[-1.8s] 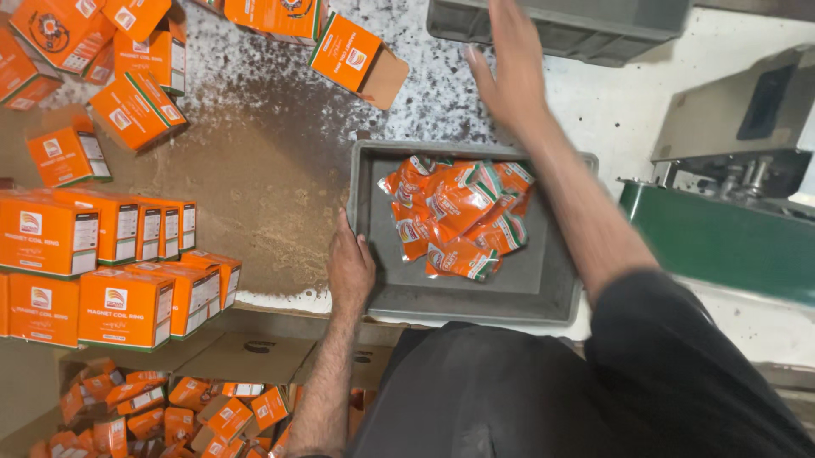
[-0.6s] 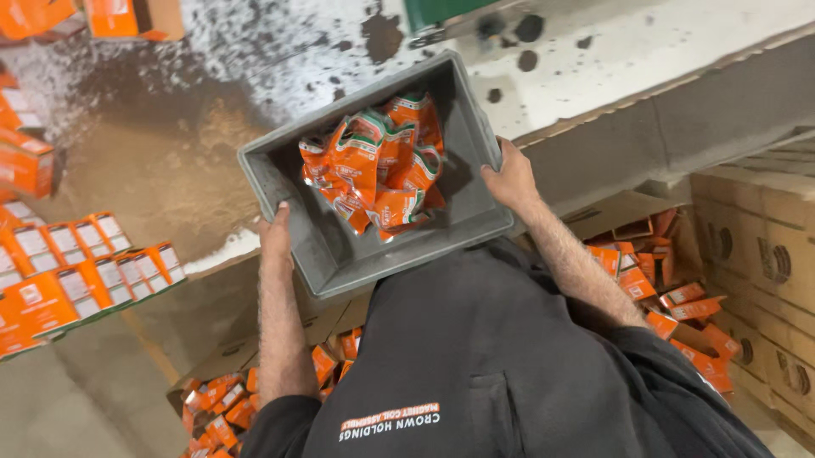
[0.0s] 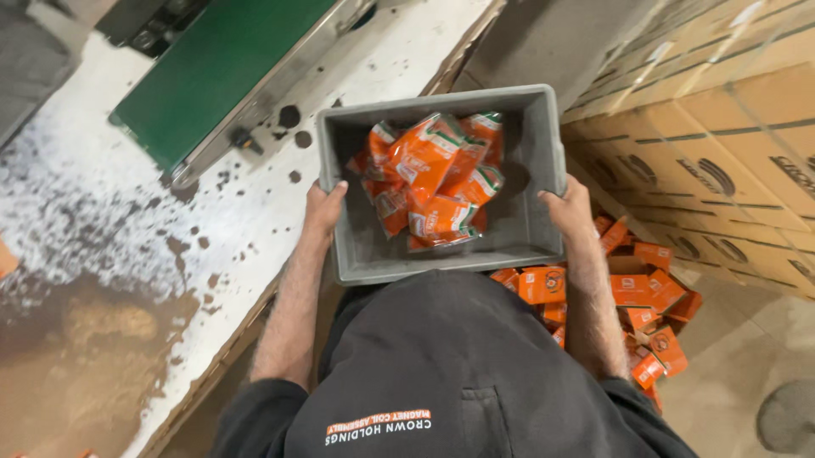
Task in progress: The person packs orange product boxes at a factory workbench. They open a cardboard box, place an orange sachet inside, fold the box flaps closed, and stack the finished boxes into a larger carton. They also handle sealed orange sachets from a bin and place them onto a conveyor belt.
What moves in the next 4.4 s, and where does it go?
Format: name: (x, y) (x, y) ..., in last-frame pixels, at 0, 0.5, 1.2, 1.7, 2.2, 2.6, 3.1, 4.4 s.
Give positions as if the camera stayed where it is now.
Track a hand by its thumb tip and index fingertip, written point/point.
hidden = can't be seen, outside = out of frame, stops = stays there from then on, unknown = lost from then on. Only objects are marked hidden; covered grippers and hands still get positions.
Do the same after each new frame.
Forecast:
grey plastic bin: (441, 184) (624, 70) outside outside outside stops
orange sachet: (427, 155) (427, 155) (427, 155) (427, 155) outside outside outside outside
left hand: (345, 184)/(335, 173) (493, 48)/(487, 51) outside outside outside outside outside outside
right hand: (542, 192)/(546, 176) (752, 108)/(773, 89) outside outside outside outside outside unknown

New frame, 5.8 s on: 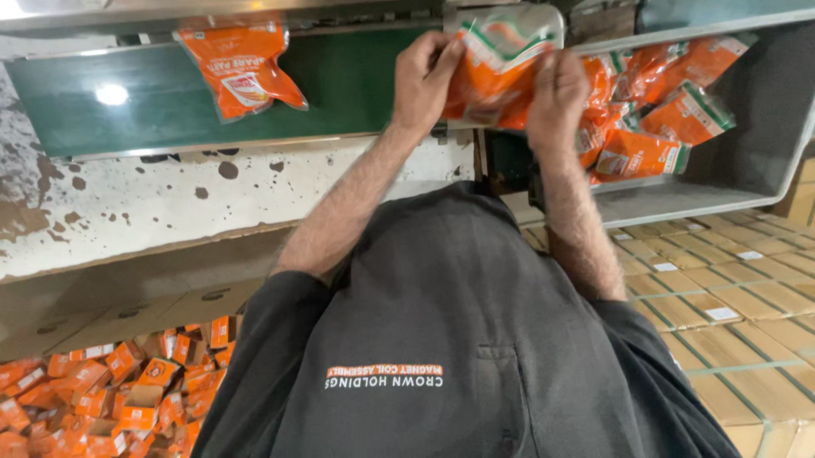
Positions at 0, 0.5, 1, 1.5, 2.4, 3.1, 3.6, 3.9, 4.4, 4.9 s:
orange sachet: (499, 74) (471, 37) (427, 38) (167, 65) (167, 65) (167, 65) (167, 65) (167, 65) (167, 65) hidden
orange sachet: (601, 79) (601, 79) (601, 79) (549, 78) (458, 76) (440, 87) (481, 78) (463, 76) (417, 77) (364, 80)
orange sachet: (688, 117) (688, 117) (688, 117) (688, 117) (688, 117) (688, 117) (688, 117) (688, 117) (688, 117) (606, 111)
left hand: (458, 41)/(459, 46) (421, 6)/(427, 24) (345, 31)/(348, 32) (341, 126)/(343, 116) (436, 48)/(430, 33) (400, 59)/(407, 65) (437, 43)/(442, 52) (414, 36)/(415, 48) (361, 42)/(364, 49) (301, 151)/(299, 140)
right hand: (542, 52)/(534, 65) (531, 13)/(519, 29) (498, 27)/(494, 23) unknown

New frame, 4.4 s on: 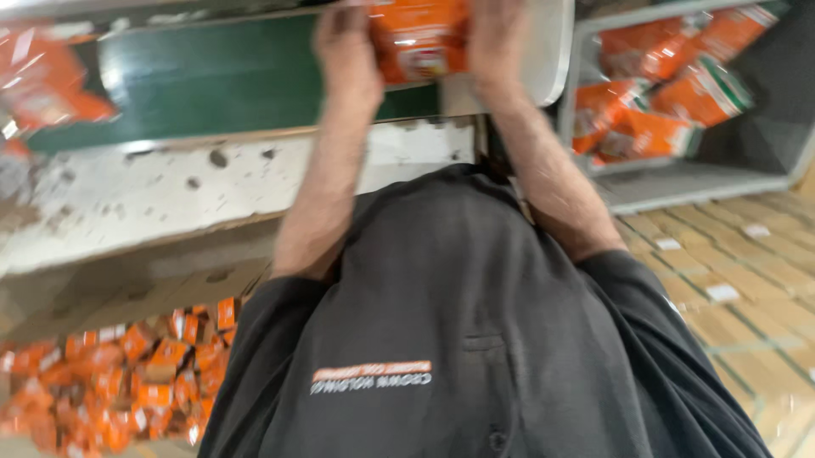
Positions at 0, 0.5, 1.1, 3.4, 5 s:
orange sachet: (418, 38) (358, 44) (358, 44) (358, 44) hidden
orange sachet: (700, 94) (620, 97) (511, 102) (121, 113) (121, 113)
orange sachet: (644, 48) (644, 48) hidden (591, 66) (431, 63)
left hand: outside/(356, 7) (293, 131)/(290, 117) (450, 78)/(443, 50) (301, 145)/(301, 136) outside/(391, 10)

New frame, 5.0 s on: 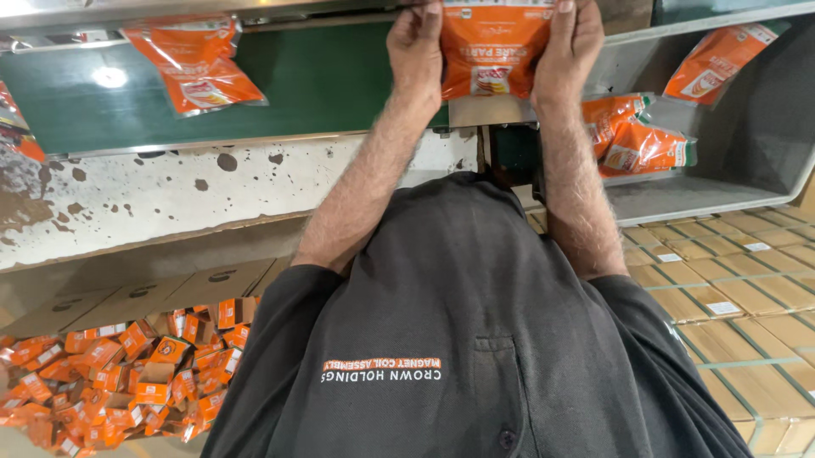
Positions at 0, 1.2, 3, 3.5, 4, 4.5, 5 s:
orange sachet: (492, 51) (190, 121) (190, 121) (190, 121) (190, 121) (190, 121) hidden
orange sachet: (718, 64) (696, 68) (443, 75) (194, 139) stops
orange sachet: (647, 150) (647, 150) (647, 150) (647, 150) (651, 145) (464, 97) (488, 80)
left hand: outside (338, 129)/(341, 121) (390, 27)/(392, 35) (314, 141)/(307, 127) (417, 149)/(418, 136) (439, 79)/(440, 62) (436, 48)/(441, 53)
right hand: outside/(556, 6) (735, 33)/(739, 41) (508, 9)/(501, 28) unknown

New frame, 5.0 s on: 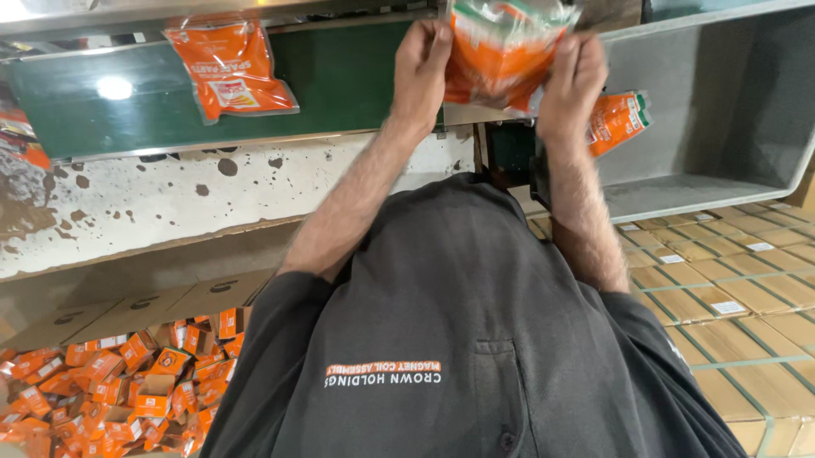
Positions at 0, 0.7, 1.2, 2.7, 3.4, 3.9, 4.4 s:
orange sachet: (503, 57) (458, 67) (184, 110) stops
orange sachet: (616, 121) (616, 121) (616, 121) (490, 78) (468, 97) hidden hidden
left hand: (448, 25)/(452, 30) (396, 27)/(395, 36) (315, 117)/(302, 101) (440, 50)/(445, 56) (413, 61)/(416, 66) unknown
right hand: (566, 35)/(552, 48) (523, 11)/(514, 38) (685, 74)/(680, 84) (538, 63)/(529, 69) (524, 46)/(512, 72) unknown

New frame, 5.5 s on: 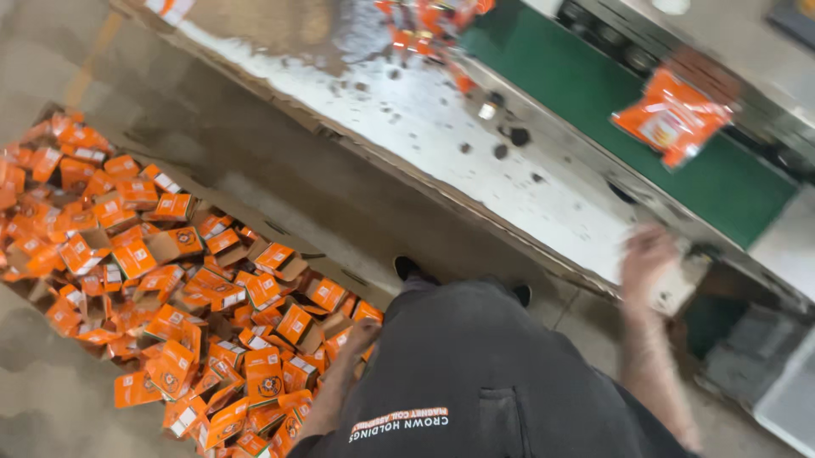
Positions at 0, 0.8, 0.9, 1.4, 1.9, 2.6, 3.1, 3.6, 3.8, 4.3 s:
orange sachet: hidden hidden hidden hidden hidden (402, 26) outside (276, 12) (273, 6) (293, 23)
open orange cardboard box: hidden hidden hidden outside outside (238, 62) (285, 17) (292, 14) (291, 14) (299, 25)
left hand: (387, 316)/(384, 322) (315, 232)/(314, 223) (289, 236)/(287, 229) (231, 221)/(233, 220) (234, 86)/(237, 75) (233, 52)/(238, 25) (276, 37)/outside (288, 42)/(280, 5) (288, 46)/(280, 10) (285, 50)/(276, 10)
right hand: (642, 224)/(634, 230) (377, 130)/(379, 129) (358, 88)/(360, 85) outside (311, 8)/(313, 15) (384, 37)/(411, 6) (311, 2)/outside (286, 29)/(284, 2) (278, 21)/(275, 1) (290, 56)/(283, 21)

